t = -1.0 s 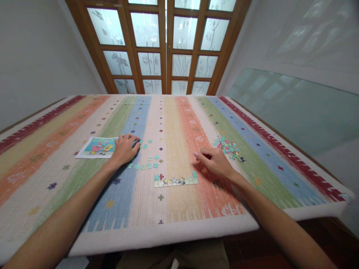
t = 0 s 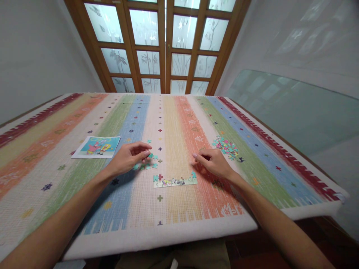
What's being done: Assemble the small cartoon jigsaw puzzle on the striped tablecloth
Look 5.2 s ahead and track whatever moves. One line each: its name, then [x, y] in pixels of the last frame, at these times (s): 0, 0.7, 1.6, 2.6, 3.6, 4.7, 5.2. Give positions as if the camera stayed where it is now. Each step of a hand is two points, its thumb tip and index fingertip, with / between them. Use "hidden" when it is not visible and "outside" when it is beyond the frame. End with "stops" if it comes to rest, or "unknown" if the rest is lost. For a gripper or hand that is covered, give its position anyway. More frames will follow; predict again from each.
turquoise puzzle piece: [150, 155] [154, 172] stops
left hand: [150, 153]/[151, 151] [156, 169]/[157, 170] [157, 170]/[160, 172] [159, 171]/[160, 172] [142, 151]/[143, 153] [132, 149]/[133, 149] [126, 150]/[130, 150]

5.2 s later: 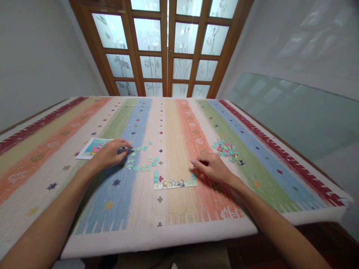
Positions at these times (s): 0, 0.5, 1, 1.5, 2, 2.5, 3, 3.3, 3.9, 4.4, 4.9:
turquoise puzzle piece: [150, 143] [150, 143] [150, 143] [150, 143] [150, 143] [150, 143] [149, 146] [149, 148] [176, 171] [183, 165] [182, 166]
left hand: [127, 152]/[131, 152] [128, 149]/[131, 148] [143, 150]/[143, 147] [145, 151]/[145, 150] [147, 150]/[153, 148] [147, 149]/[149, 147] [147, 149]/[149, 149] [148, 148]/[149, 146] [175, 172]/[171, 171] [152, 163]/[153, 162] [158, 165]/[158, 169]
right hand: [192, 161]/[200, 173] [192, 162]/[200, 173] [192, 162]/[200, 174] [191, 162]/[200, 174] [190, 162]/[195, 171] [190, 163]/[196, 172] [190, 163]/[196, 172] [190, 163]/[196, 172] [179, 174]/[178, 172] [184, 166]/[181, 167] [189, 167]/[184, 170]

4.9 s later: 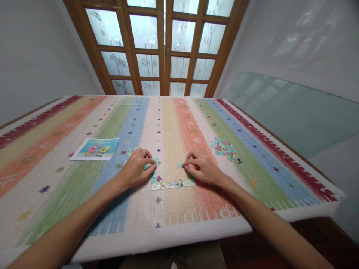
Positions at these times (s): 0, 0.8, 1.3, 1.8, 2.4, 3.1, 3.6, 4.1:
turquoise puzzle piece: [180, 165] [176, 165] [176, 165] [176, 160] [172, 160] [160, 162] [158, 163] [156, 165]
turquoise puzzle piece: [156, 162] [172, 166] [171, 165] [176, 171] [181, 170] [188, 162] [189, 163] [190, 170]
left hand: [156, 165]/[156, 169] [150, 162]/[154, 161] [167, 176]/[171, 174] [170, 181]/[176, 179] [172, 178]/[174, 160] [158, 163]/[161, 163] [157, 164]/[156, 164] [155, 166]/[154, 167]
right hand: [187, 167]/[182, 169] [187, 169]/[178, 169] [186, 169]/[178, 171] [183, 168]/[175, 167] [181, 171]/[180, 171] [190, 164]/[189, 165] [191, 165]/[191, 166] [193, 169]/[191, 171]

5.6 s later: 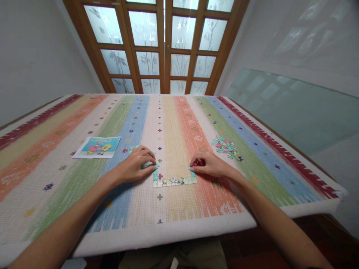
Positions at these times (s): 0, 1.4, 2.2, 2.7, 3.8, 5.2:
turquoise puzzle piece: hidden hidden [143, 152] [148, 153] [191, 160] [190, 164]
left hand: [156, 167]/[155, 168] [146, 157]/[149, 158] [142, 154]/[142, 153] [146, 153]/[144, 154] [163, 176]/[161, 170] [135, 149]/[137, 151]
right hand: [191, 170]/[192, 170] [192, 170]/[193, 170] [194, 166]/[193, 169] [192, 161]/[192, 164] [189, 163]/[189, 161] [191, 164]/[193, 166]

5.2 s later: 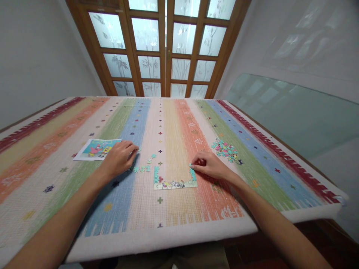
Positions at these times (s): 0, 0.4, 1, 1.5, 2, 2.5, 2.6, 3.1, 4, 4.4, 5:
turquoise puzzle piece: [154, 156] [154, 156] [154, 156] [154, 156] [156, 156] [177, 165] [179, 164] [190, 158] [190, 161] stops
left hand: [136, 152]/[138, 153] [127, 150]/[131, 150] [145, 159]/[147, 160] [148, 166]/[148, 163] [153, 162]/[157, 160] [168, 177]/[177, 163] [165, 172]/[173, 160] [145, 159]/[152, 157] [144, 161]/[147, 163] [144, 161]/[147, 163] [125, 148]/[128, 148]
right hand: [192, 167]/[194, 169] [192, 163]/[193, 167] [192, 163]/[193, 168] [192, 163]/[194, 167] [192, 162]/[194, 167] [184, 170]/[176, 172] [182, 173]/[173, 174] [193, 158]/[188, 157] [191, 161]/[190, 163] stops

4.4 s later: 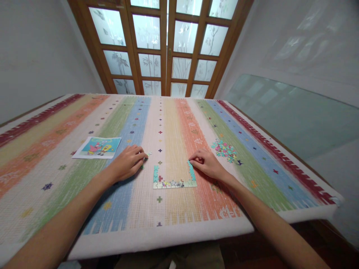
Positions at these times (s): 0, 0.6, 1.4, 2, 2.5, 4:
turquoise puzzle piece: hidden hidden [128, 148] [132, 152] [152, 159] [157, 164]
left hand: [143, 160]/[147, 162] [124, 147]/[128, 147] [125, 150]/[128, 149] [132, 150]/[130, 151] [151, 161]/[150, 161] [156, 163]/[157, 164]

